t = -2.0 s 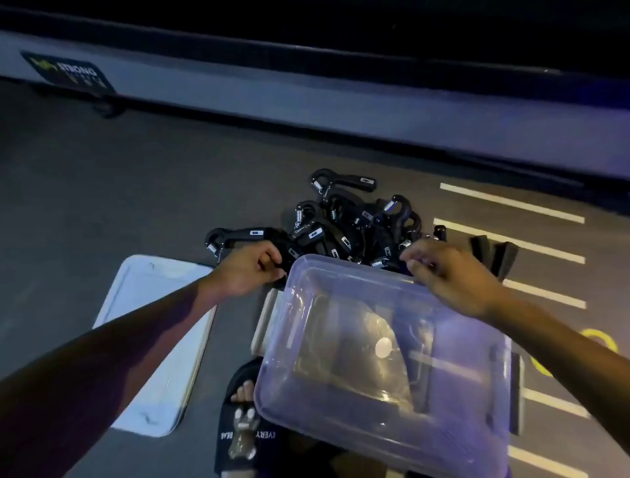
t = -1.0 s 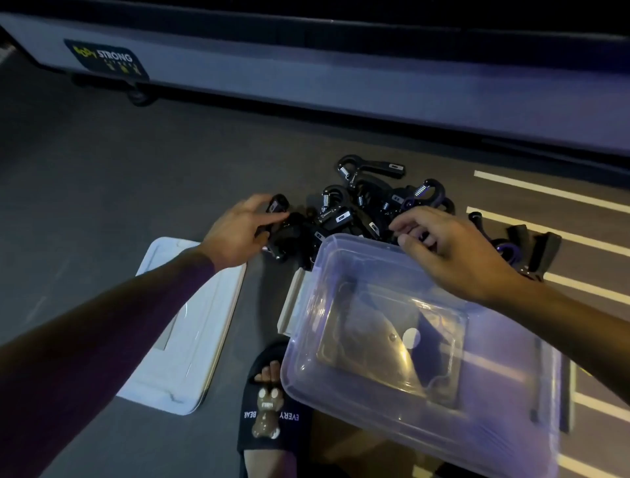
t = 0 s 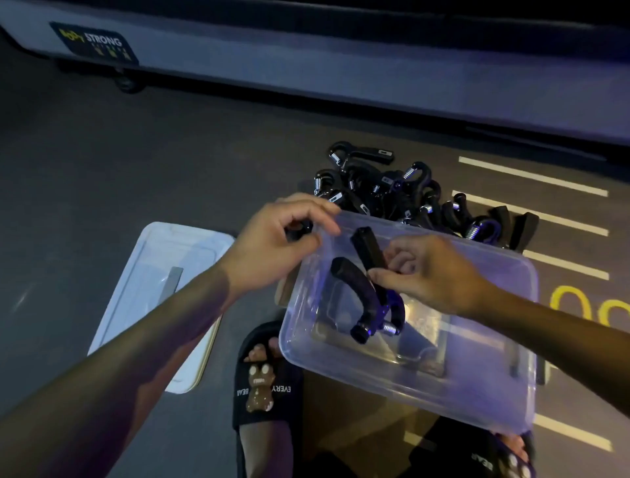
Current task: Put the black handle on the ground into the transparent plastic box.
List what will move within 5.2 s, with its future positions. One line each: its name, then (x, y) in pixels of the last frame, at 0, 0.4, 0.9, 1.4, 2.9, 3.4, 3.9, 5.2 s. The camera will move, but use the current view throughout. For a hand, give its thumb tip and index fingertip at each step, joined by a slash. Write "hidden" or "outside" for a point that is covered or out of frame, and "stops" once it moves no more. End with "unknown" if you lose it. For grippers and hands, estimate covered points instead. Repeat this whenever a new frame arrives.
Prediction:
black hand grip strengthener: (369, 286) (359, 305) (347, 317) (343, 317) (332, 324) (332, 324) (332, 324) hidden
black hand grip strengthener: hidden hidden hidden hidden (346, 205) (354, 290) (361, 319) (347, 318)
left hand: (314, 240)/(336, 227) (326, 220)/(340, 206) (324, 229)/(342, 213) (326, 226)/(343, 211) (322, 232)/(307, 222) (345, 249)/(343, 230) (333, 241)/(334, 213) (327, 232)/(333, 215)
right hand: (367, 278)/(383, 275) (361, 296)/(380, 301) (358, 324)/(369, 320) (364, 333)/(368, 325) (396, 172)/(363, 221) (385, 267)/(368, 267) (376, 300)/(371, 292) (352, 299)/(362, 304)

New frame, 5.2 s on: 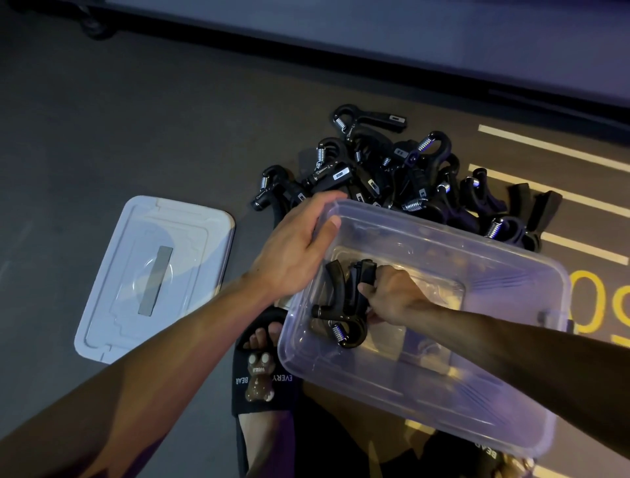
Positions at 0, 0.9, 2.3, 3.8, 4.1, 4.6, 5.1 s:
black hand grip strengthener: (350, 303) (346, 303) (335, 309) hidden hidden hidden hidden
black hand grip strengthener: (278, 192) (280, 194) (359, 309) (349, 305) stops
black hand grip strengthener: (331, 179) (331, 179) (331, 179) (331, 179) (331, 179) (324, 187) (320, 193)
left hand: (334, 215)/(341, 194) (287, 228)/(290, 212) (331, 225)/(336, 191) (328, 222)/(334, 191) (326, 221)/(334, 191) (300, 213)/(298, 193) (305, 231)/(300, 203)
right hand: (357, 284)/(366, 288) (365, 277)/(370, 278) (377, 292)/(376, 294) (352, 294)/(365, 311) (354, 293)/(368, 308) (358, 284)/(372, 306) (366, 280)/(374, 301)

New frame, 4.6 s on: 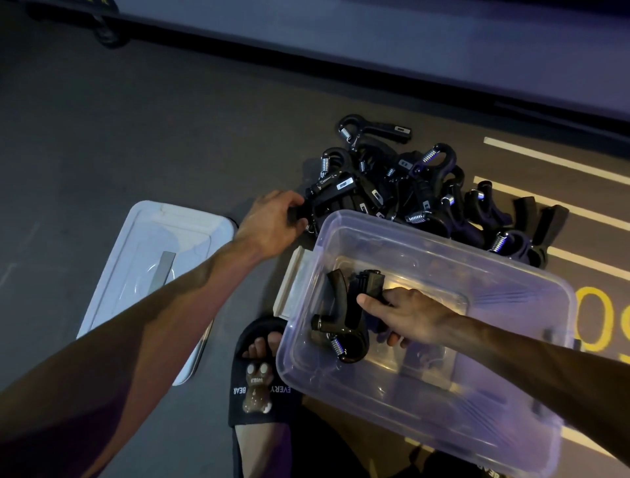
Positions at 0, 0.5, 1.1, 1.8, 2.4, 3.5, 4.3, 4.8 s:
black hand grip strengthener: (348, 315) (350, 314) (344, 334) (344, 334) hidden hidden hidden hidden
black hand grip strengthener: (327, 196) (323, 202) (309, 186) (378, 260) (352, 320) stops
left hand: (303, 222)/(301, 202) (307, 240)/(303, 212) (295, 221)/(291, 219) (325, 317)/(347, 289) (335, 237)/(337, 206) (333, 237)/(335, 210) (318, 210)/(339, 214) (322, 213)/(325, 198)
right hand: (359, 295)/(373, 318) (367, 292)/(375, 313) (380, 283)/(390, 295) (403, 240)/(394, 258) (368, 296)/(382, 302) (357, 308)/(364, 319) (356, 306)/(365, 318) (373, 289)/(377, 303)

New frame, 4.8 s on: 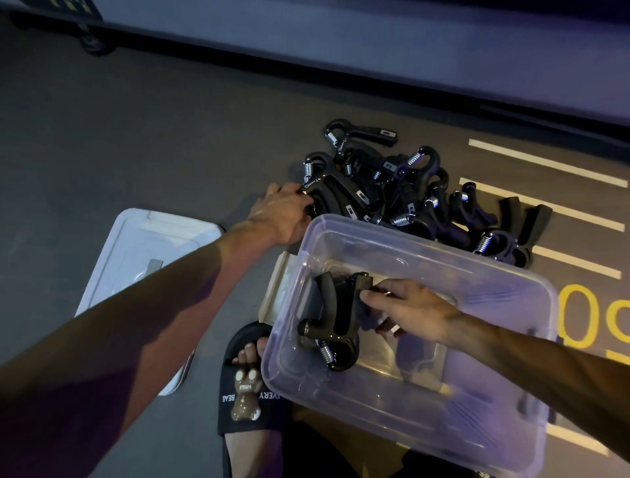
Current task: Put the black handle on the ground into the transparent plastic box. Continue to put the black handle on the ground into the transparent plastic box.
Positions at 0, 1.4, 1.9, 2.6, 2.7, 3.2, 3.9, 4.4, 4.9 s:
black hand grip strengthener: (338, 320) (322, 343) (322, 343) hidden hidden hidden hidden hidden hidden
black hand grip strengthener: (331, 189) (363, 281) (346, 324) (335, 329) (332, 329) (333, 329) (324, 352) stops
black hand grip strengthener: hidden hidden hidden hidden hidden (414, 225) (415, 218) (415, 214) (400, 180)
left hand: (308, 217)/(312, 202) (323, 267)/(344, 268) (308, 247)/(317, 217) (306, 244)/(314, 213) (305, 244)/(314, 214) (306, 245)/(314, 215) (307, 246)/(316, 216) (306, 246)/(314, 217) (307, 240)/(311, 209)
right hand: (360, 292)/(365, 306) (382, 262)/(381, 269) (360, 316)/(367, 315) (351, 327)/(365, 327) (347, 324)/(364, 325) (342, 322)/(358, 331) (372, 250)/(381, 267) (418, 228)/(437, 220) (420, 160)/(433, 155)

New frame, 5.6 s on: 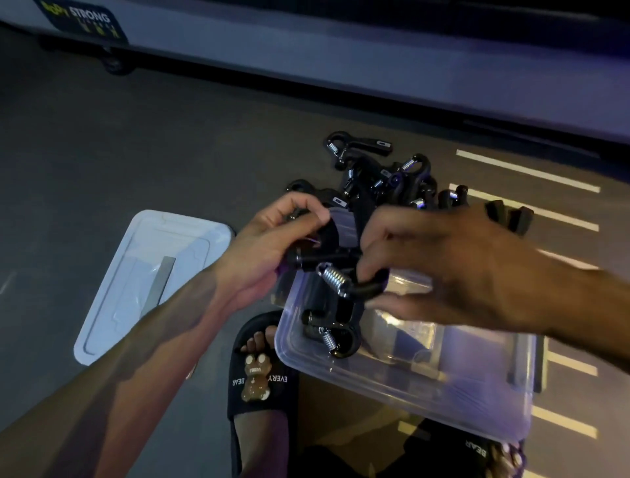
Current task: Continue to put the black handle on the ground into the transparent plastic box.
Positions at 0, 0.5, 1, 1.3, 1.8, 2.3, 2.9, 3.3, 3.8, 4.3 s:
black hand grip strengthener: (345, 254) (358, 283) (345, 310) (341, 309) (341, 309) (339, 309) (339, 308) (342, 309) (341, 309) (334, 314)
left hand: (326, 220)/(324, 214) (349, 254)/(336, 244) (326, 233)/(328, 207) (325, 230)/(326, 206) (323, 232)/(325, 208) (323, 232)/(325, 208) (323, 231)/(326, 206) (325, 231)/(327, 206) (304, 207)/(319, 208) (325, 233)/(332, 216)
right hand: (373, 300)/(363, 277) (387, 259)/(378, 267) (365, 291)/(361, 296) (359, 290)/(360, 300) (351, 302)/(358, 307) (343, 297)/(354, 309) (337, 325)/(345, 290) (350, 313)/(360, 275) (362, 305)/(362, 285) (372, 300)/(376, 274)

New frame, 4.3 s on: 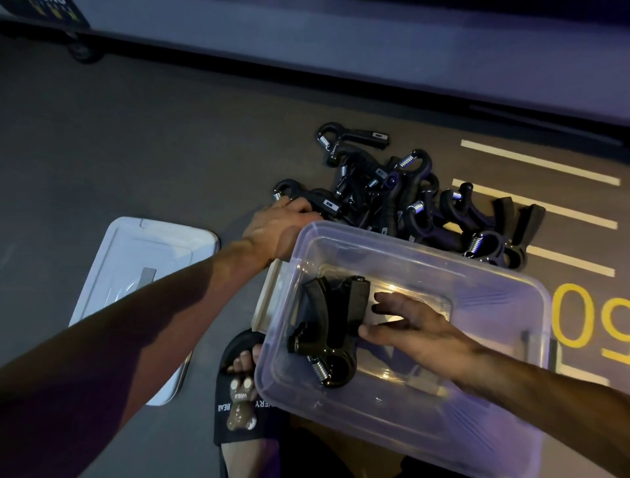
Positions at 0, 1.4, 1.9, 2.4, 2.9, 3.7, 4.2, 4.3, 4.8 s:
black hand grip strengthener: (307, 201) (343, 337) (329, 330) stops
black hand grip strengthener: hidden (431, 230) (431, 230) (431, 230) (431, 230) (433, 221) (441, 204) (446, 187) (400, 294)
left hand: (314, 241)/(322, 221) (300, 270)/(292, 226) (303, 270)/(301, 230) (327, 295)/(301, 231) (327, 296)/(302, 229) (334, 252)/(318, 210) (330, 248)/(318, 211) (321, 239)/(314, 205) (364, 297)/(365, 277)
right hand: (363, 326)/(369, 290) (365, 327)/(373, 331) (344, 324)/(372, 307) (338, 330)/(368, 273) (339, 332)/(370, 274) (420, 243)/(441, 221) (436, 213)/(436, 199) (448, 215)/(445, 194) (440, 314)/(422, 288)

